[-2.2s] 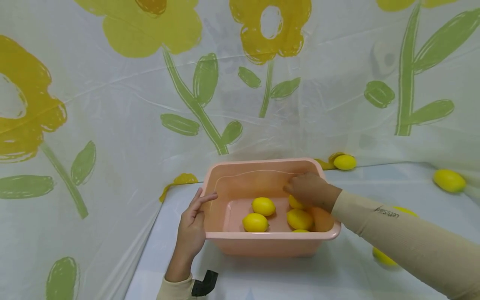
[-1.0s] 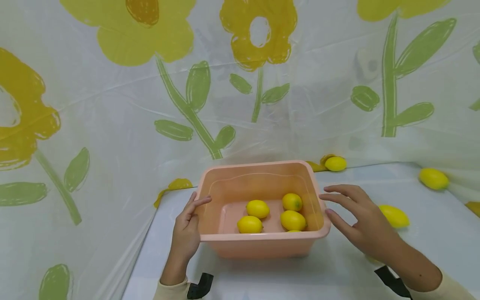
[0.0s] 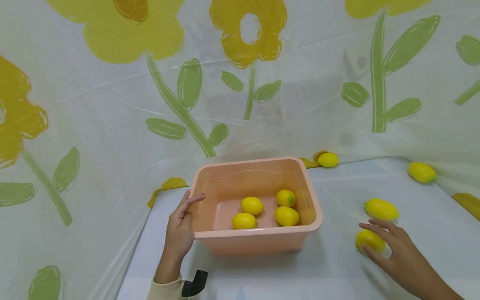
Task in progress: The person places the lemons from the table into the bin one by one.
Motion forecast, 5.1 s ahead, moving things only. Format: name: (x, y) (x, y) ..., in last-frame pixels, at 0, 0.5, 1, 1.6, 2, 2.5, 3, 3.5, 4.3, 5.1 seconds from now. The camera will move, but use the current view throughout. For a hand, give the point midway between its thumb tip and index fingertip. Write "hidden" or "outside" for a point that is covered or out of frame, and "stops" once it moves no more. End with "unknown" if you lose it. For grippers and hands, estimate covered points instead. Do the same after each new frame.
plump yellow lemon: (371, 242) (371, 242) (371, 242) (370, 241) (368, 241) (368, 242) (368, 242) (365, 238) (355, 211) (328, 197)
right hand: (360, 238) (363, 246) (367, 247) (365, 243) (365, 243) (364, 243) (362, 243) (358, 239) (350, 213) (323, 200)

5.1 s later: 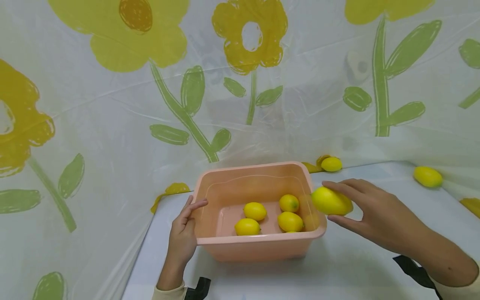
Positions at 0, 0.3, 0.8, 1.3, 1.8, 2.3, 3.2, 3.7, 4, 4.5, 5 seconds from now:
plump yellow lemon: (331, 202) (319, 199) (303, 199) (294, 202) stops
right hand: (327, 205) (314, 203) (298, 203) (290, 206) (286, 210) (285, 210) (290, 208) (288, 206) (279, 202) (284, 191) (319, 198)

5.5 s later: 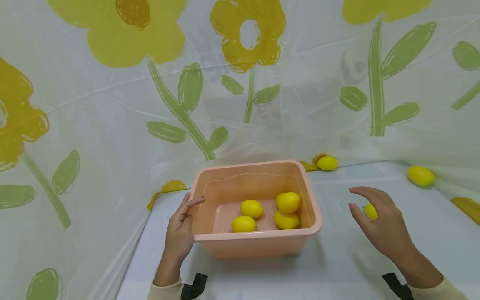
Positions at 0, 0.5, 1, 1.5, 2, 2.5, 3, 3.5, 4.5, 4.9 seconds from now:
long yellow lemon: (379, 212) (379, 212) (379, 212) (379, 212) (380, 211) (379, 210) (378, 211) (372, 210) (347, 197) (330, 194)
right hand: (350, 200) (367, 206) (374, 211) (375, 215) (379, 215) (379, 212) (375, 212) (367, 211) (341, 201) (325, 198)

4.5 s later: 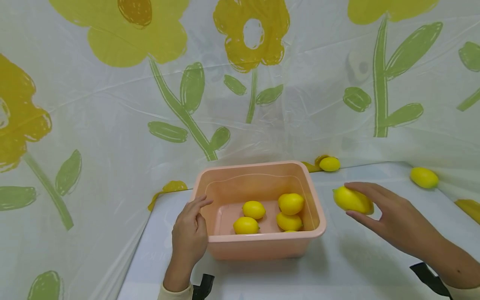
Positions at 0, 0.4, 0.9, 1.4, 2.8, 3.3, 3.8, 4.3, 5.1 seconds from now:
long yellow lemon: (353, 200) (336, 198) (307, 199) (295, 206) (294, 219) stops
right hand: (346, 203) (329, 201) (300, 204) (284, 211) (287, 226) (287, 225) (286, 223) (282, 205) (321, 180)

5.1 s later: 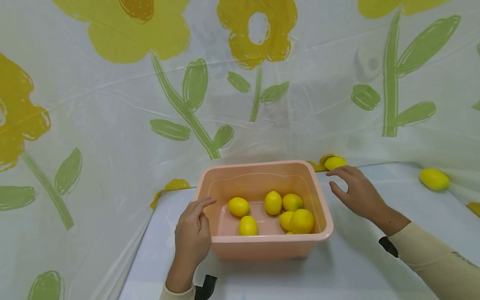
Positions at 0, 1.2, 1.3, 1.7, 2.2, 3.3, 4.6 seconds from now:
small yellow lemon: (335, 163) (335, 163) (335, 163) (331, 163) (332, 164) (337, 170) (343, 183)
right hand: (328, 181) (332, 168) (332, 167) (330, 168) (333, 167) (340, 171) (339, 183)

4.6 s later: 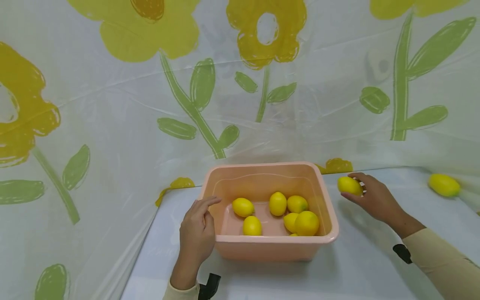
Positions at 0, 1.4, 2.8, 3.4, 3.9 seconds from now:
small yellow lemon: (349, 187) (308, 184) (293, 198) (296, 202) (297, 204)
right hand: (345, 186) (301, 186) (286, 202) (292, 204) (293, 206)

